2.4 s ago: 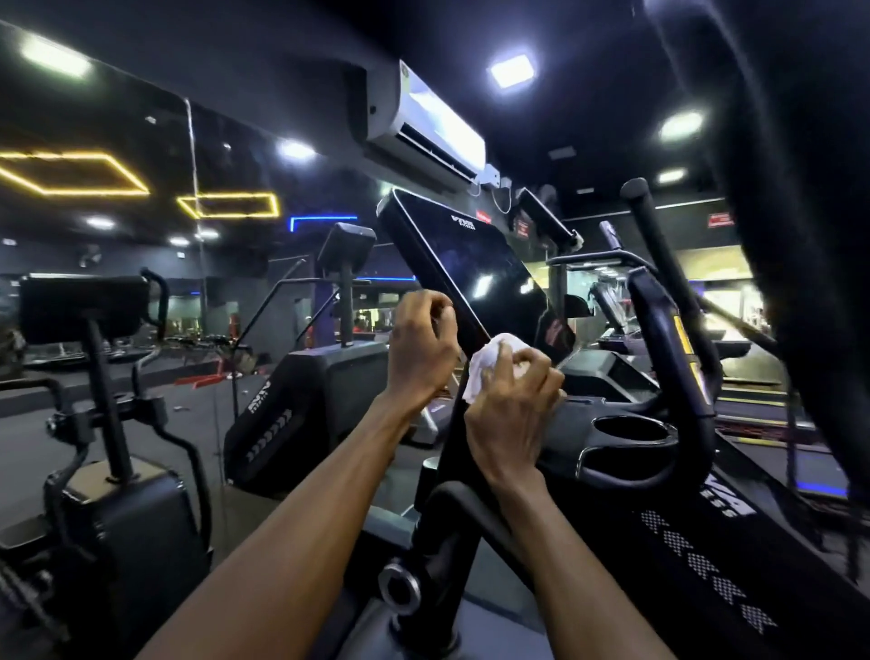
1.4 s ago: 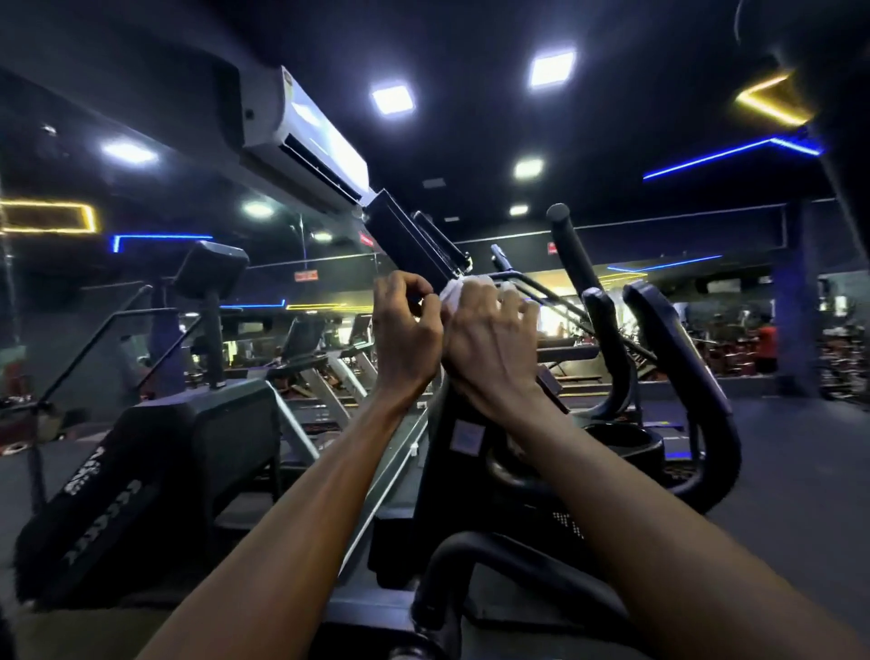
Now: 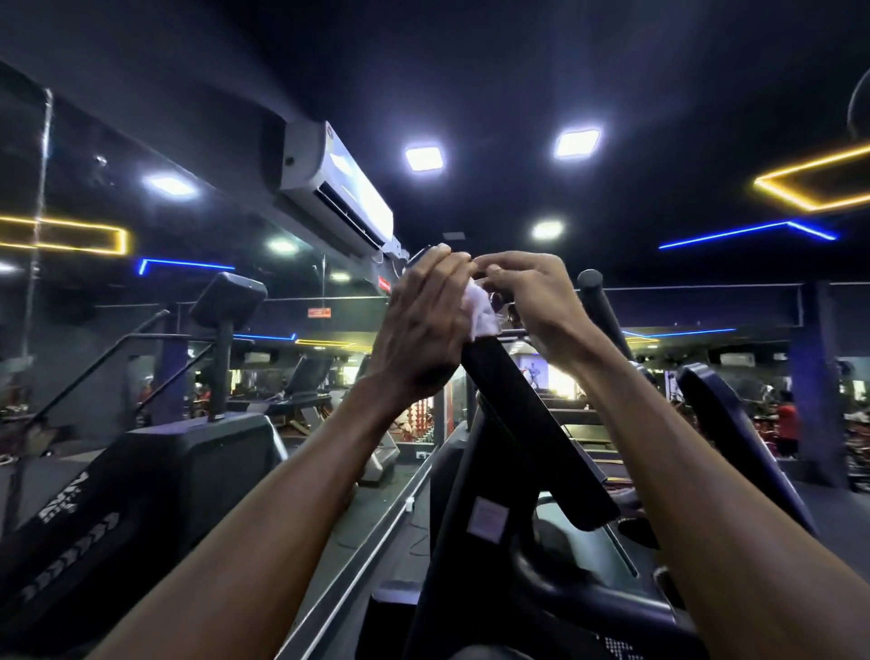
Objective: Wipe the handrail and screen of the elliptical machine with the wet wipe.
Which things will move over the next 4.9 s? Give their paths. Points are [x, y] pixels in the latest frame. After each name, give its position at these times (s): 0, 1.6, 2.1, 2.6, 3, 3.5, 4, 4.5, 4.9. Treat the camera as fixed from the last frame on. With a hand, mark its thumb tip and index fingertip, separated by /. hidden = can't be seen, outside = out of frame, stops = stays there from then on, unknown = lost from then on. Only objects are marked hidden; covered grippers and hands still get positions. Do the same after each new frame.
white wet wipe: [477, 309] hidden [478, 278] [505, 363] [552, 429] [617, 512] [612, 488] [587, 450] [584, 450]
right hand: [486, 287]/[469, 280] [438, 252]/[449, 282] [521, 275]/[509, 278] [510, 362]/[516, 356] [554, 464]/[568, 407] [609, 521]/[586, 507] [670, 465]/[575, 446] [638, 423]/[570, 440] [591, 458]/[581, 452]

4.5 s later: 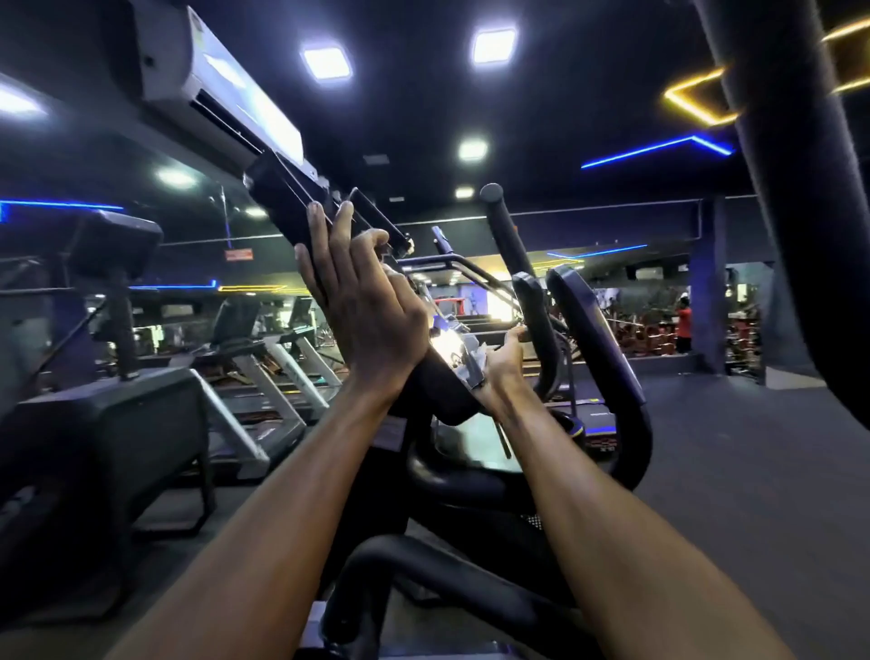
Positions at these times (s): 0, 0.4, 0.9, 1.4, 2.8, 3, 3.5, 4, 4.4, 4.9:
white wet wipe: [478, 359] [464, 357] [449, 324] [469, 358] [423, 306] [369, 263] [356, 232] [309, 173] [287, 170] [318, 176]
left hand: [385, 275]/[384, 237] [379, 281]/[386, 243] [376, 284]/[382, 246] [381, 275]/[383, 247] [326, 189]/[309, 176] [320, 187]/[304, 176] [287, 196]/[282, 181] [298, 186]/[276, 147] [287, 163]/[285, 164] [295, 129]/[290, 156]
right hand: [521, 329]/[464, 352] [470, 364]/[460, 359] [434, 332]/[418, 337] [425, 385]/[443, 366] [377, 331]/[413, 291] [323, 297]/[364, 245] [323, 269]/[354, 227] [297, 173]/[299, 164] [288, 125]/[266, 158] [308, 166]/[291, 189]

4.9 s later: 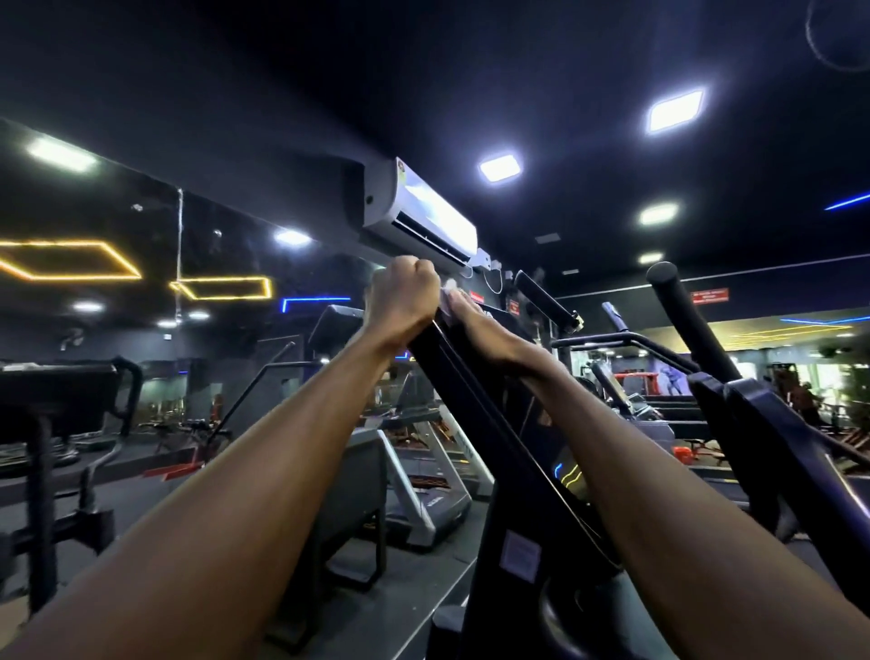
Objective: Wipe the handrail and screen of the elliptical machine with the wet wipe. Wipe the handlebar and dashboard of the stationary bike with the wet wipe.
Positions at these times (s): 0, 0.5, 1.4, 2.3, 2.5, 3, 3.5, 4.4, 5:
white wet wipe: [449, 290] [471, 303] [493, 326] hidden hidden [588, 451] [592, 510] outside hidden
left hand: [424, 257]/[425, 276] [440, 271]/[429, 272] [458, 281]/[446, 281] [507, 333]/[496, 320] [499, 331]/[489, 321] [519, 381]/[498, 355] [511, 499]/[532, 455] outside unknown
right hand: [436, 284]/[427, 302] [456, 307]/[447, 313] [494, 327]/[476, 347] [553, 389]/[547, 410] [558, 402]/[565, 425] [562, 438]/[568, 461] [611, 529]/[579, 503] outside unknown

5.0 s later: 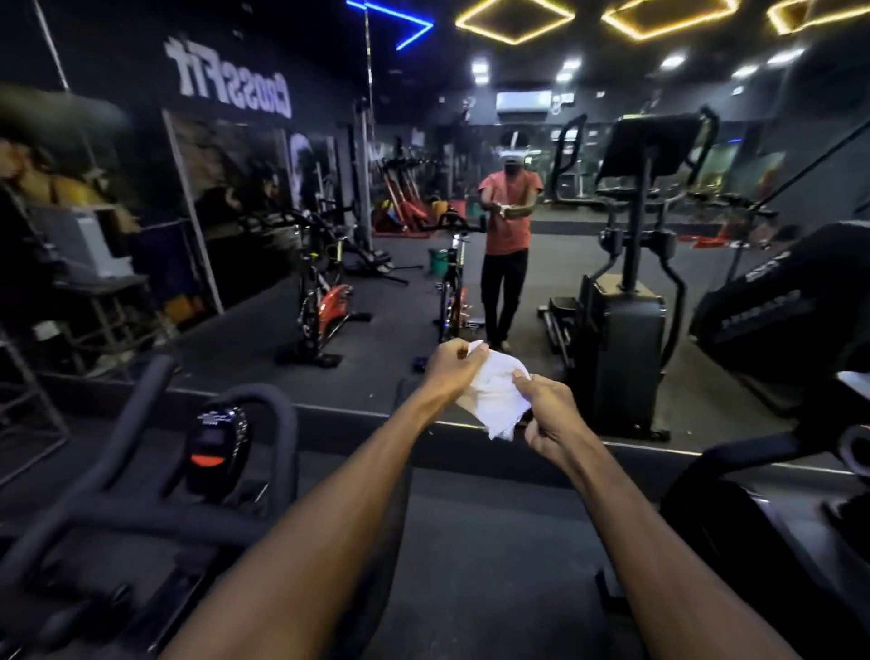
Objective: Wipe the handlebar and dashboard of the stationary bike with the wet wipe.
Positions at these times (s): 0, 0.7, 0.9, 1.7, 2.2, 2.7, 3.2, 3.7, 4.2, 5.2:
white wet wipe: [496, 389] [399, 398] [399, 419] [410, 441] [418, 450] [408, 478] [392, 516] [381, 558] outside [187, 640]
left hand: [483, 347]/[479, 365] [362, 394]/[374, 403] [358, 421]/[368, 429] [373, 466]/[381, 477] [370, 481]/[369, 498] [365, 473]/[368, 483] [355, 491]/[361, 498] [296, 550]/[311, 545] [279, 547]/[298, 548] [180, 597]/[191, 600]
right hand: [512, 379]/[504, 387] [392, 394]/[423, 390] [404, 416]/[419, 413] [423, 427]/[419, 441] [424, 452]/[413, 464] [416, 482]/[410, 497] [401, 507]/[405, 513] [393, 563]/[390, 569] outside outside/[221, 649]

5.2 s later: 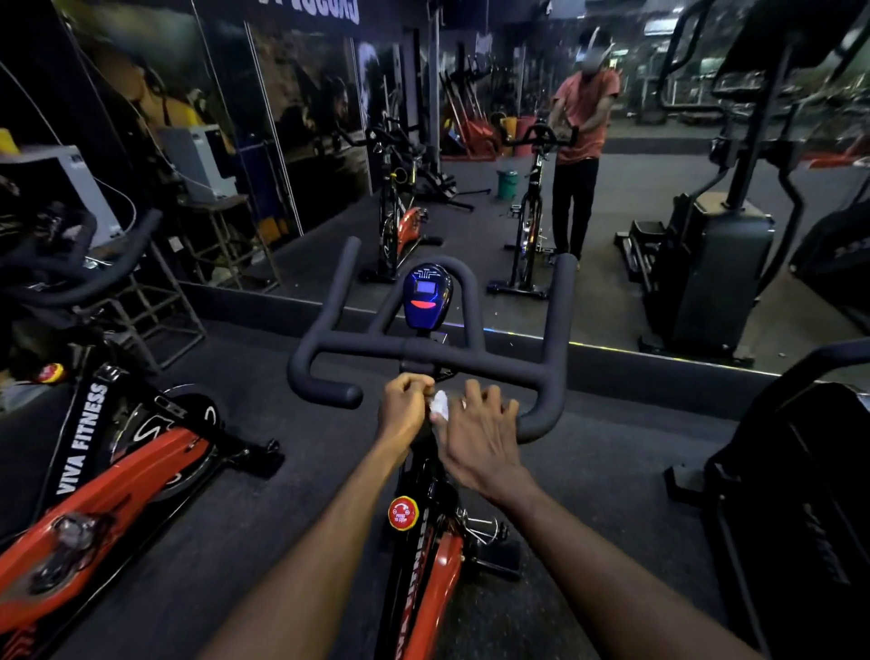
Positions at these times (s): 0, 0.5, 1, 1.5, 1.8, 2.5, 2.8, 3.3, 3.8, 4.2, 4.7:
white wet wipe: [440, 406] [483, 393] [523, 382] [524, 402] [525, 415] [472, 450] [436, 430] [505, 457] [509, 458] [552, 428] [569, 384]
left hand: [422, 388]/[436, 386] [436, 377]/[451, 378] [454, 384]/[462, 388] [453, 389]/[458, 389] [452, 390]/[459, 391] [455, 378]/[470, 397] [427, 355]/[453, 376] [464, 371]/[478, 401] [484, 392]/[479, 399] [519, 372]/[512, 385] [525, 334]/[526, 353]
right hand: [443, 417]/[458, 416] [478, 404]/[496, 419] [543, 382]/[546, 377] [525, 404]/[523, 395] [535, 422]/[514, 416] [465, 461]/[472, 440] [423, 443]/[435, 423] [514, 462]/[513, 437] [529, 462]/[527, 442] [554, 425]/[549, 414] [562, 393]/[566, 382]

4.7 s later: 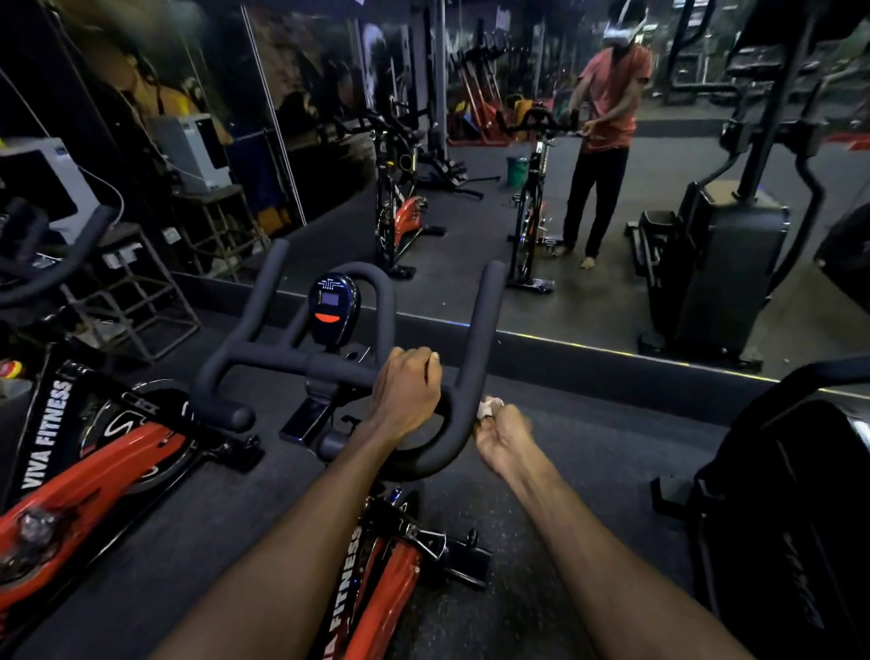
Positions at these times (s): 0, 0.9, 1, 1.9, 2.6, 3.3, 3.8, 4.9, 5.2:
white wet wipe: [488, 408] [498, 331] [491, 347] [504, 299] [479, 275] [472, 297] hidden [420, 380] [396, 384]
left hand: [430, 355]/[428, 377] [439, 345]/[432, 357] [438, 346]/[431, 359] [438, 345]/[430, 356] [439, 345]/[430, 356] [437, 344]/[430, 355] [441, 362]/[439, 359] [364, 386]/[368, 375] [357, 392]/[359, 377]
right hand: [482, 418]/[482, 407] [498, 332]/[498, 320] [491, 347]/[486, 334] [501, 312]/[492, 296] [488, 277]/[487, 281] [471, 291]/[477, 285] [463, 373]/[460, 362] [432, 389]/[433, 388] [409, 385]/[402, 371]

